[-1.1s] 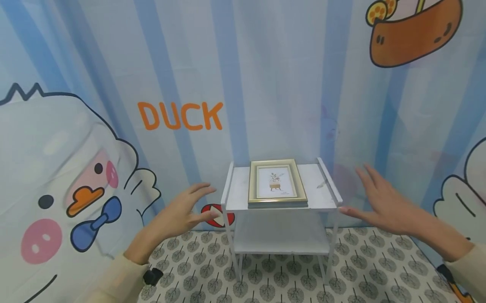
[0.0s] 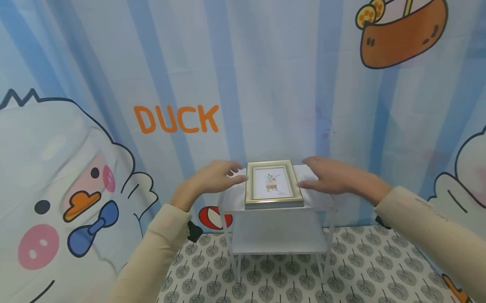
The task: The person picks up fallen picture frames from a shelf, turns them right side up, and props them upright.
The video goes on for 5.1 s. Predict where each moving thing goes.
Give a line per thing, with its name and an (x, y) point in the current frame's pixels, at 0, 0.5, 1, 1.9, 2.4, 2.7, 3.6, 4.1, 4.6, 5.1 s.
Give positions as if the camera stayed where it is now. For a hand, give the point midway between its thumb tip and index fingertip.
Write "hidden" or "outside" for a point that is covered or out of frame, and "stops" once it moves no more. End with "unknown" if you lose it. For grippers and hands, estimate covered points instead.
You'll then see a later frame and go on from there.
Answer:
gold picture frame with plant print: (273, 183) (273, 184) (273, 184) (271, 176) (271, 169) (272, 167) (271, 158) stops
left hand: (245, 172) (252, 170) (252, 176) (252, 164) (247, 156) (248, 154) (246, 150) (245, 156) (246, 157) (248, 158)
right hand: (295, 170) (289, 168) (284, 174) (285, 169) (285, 157) (291, 152) (292, 144) (293, 147) (294, 148) (289, 143)

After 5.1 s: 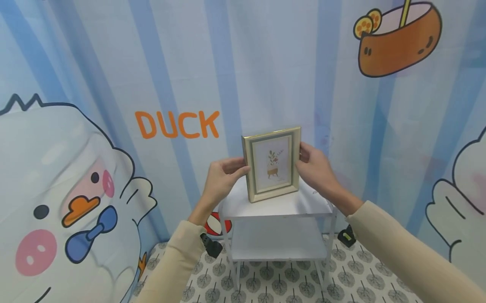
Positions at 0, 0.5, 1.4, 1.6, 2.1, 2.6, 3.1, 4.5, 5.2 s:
gold picture frame with plant print: (273, 164) (274, 163) (282, 164) (285, 164) (288, 163) (286, 164) (286, 166) (273, 168) (272, 172)
left hand: (248, 163) (257, 164) (281, 167) (286, 167) (287, 167) (286, 167) (284, 167) (254, 176) (251, 175)
right hand: (289, 148) (286, 143) (280, 133) (282, 133) (289, 125) (275, 129) (271, 134) (247, 141) (244, 141)

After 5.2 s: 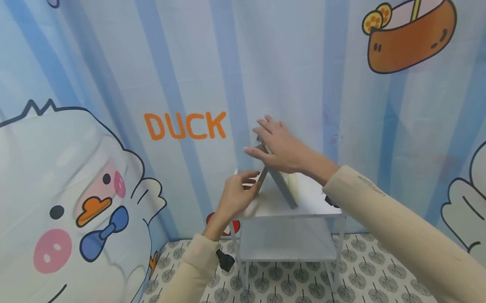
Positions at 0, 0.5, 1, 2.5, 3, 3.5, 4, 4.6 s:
left hand: (258, 176) (266, 179) (278, 181) (264, 174) (259, 172) (258, 170) (257, 169) (249, 174)
right hand: (250, 141) (272, 139) (277, 146) (291, 155) (296, 160) (302, 167) (303, 169) (310, 167)

